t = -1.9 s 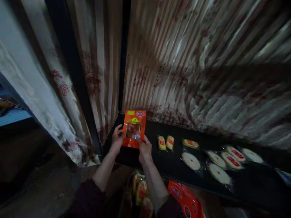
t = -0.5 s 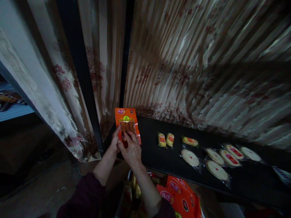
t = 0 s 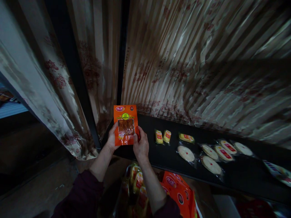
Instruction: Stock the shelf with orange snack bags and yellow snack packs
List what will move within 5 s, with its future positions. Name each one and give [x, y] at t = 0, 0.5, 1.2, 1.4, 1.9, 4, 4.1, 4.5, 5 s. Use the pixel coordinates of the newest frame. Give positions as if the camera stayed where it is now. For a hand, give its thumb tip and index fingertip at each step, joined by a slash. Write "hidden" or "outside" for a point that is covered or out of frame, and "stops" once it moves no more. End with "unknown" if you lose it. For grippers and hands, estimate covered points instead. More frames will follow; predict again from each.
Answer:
orange snack bag: [126, 125] [128, 127] [128, 124] [128, 124] [128, 124] [125, 115] stops
left hand: [118, 122]/[127, 122] [121, 123]/[130, 123] [118, 122]/[129, 123] [119, 122]/[129, 122] [122, 124]/[128, 122] [119, 123]/[118, 118] stops

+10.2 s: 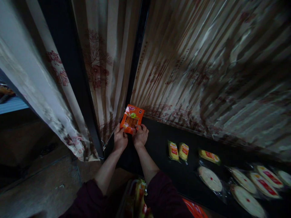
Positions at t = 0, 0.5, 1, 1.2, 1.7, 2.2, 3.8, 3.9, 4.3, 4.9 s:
orange snack bag: hidden hidden hidden hidden outside outside outside outside outside [164, 192]
left hand: [124, 134]/[127, 128] [124, 134]/[125, 128] [126, 136]/[126, 129] [128, 141]/[129, 134] [137, 167]/[143, 161] outside outside outside outside/[167, 210] [159, 201]/[158, 187]
right hand: [136, 130]/[136, 126] [136, 130]/[136, 125] [138, 134]/[138, 129] [140, 140]/[138, 135] [157, 186]/[152, 173] outside outside outside outside [192, 209]/[188, 198]

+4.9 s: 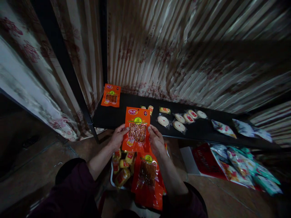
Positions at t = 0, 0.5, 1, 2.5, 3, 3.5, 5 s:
orange snack bag: [137, 130] [131, 123] [130, 121] [130, 113] [122, 110] [119, 114] [121, 110]
left hand: [131, 128]/[132, 125] [126, 121]/[126, 118] [123, 116]/[123, 115] [128, 115]/[126, 110] [119, 111]/[122, 110] [112, 109]/[119, 108] [115, 112]/[120, 110]
right hand: [148, 127]/[148, 126] [138, 128]/[139, 123] [137, 125]/[137, 121] [132, 123]/[135, 113] [120, 126]/[120, 112] [119, 123]/[119, 116] [114, 121]/[123, 106]

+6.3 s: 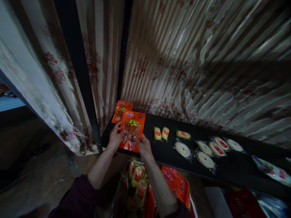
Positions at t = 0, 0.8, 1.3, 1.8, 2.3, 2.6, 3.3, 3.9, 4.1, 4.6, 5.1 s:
orange snack bag: [131, 131] [125, 117] [126, 114] [124, 113] stops
left hand: [126, 131]/[122, 122] [119, 126]/[119, 121] [119, 124]/[118, 118] [119, 123]/[117, 118] [118, 123]/[116, 117] [118, 124]/[116, 117] [119, 126]/[118, 118] [119, 126]/[119, 119] [119, 127]/[120, 119] [119, 127]/[122, 121] [126, 136]/[130, 131]
right hand: [134, 135]/[134, 132] [129, 121]/[130, 120] [130, 117]/[129, 117] unknown

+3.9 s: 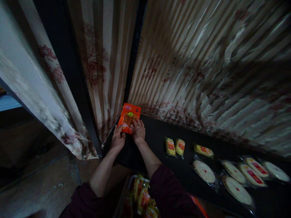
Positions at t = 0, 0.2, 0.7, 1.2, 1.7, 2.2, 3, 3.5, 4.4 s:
left hand: [125, 135]/[125, 126] [124, 135]/[126, 125] [124, 135]/[128, 128] [132, 147]/[137, 142] [142, 172]/[148, 167] outside outside outside outside
right hand: [132, 125]/[132, 120] [133, 126]/[132, 120] [134, 128]/[134, 122] [139, 139]/[136, 132] [148, 163]/[143, 152] outside/[158, 204] outside outside outside

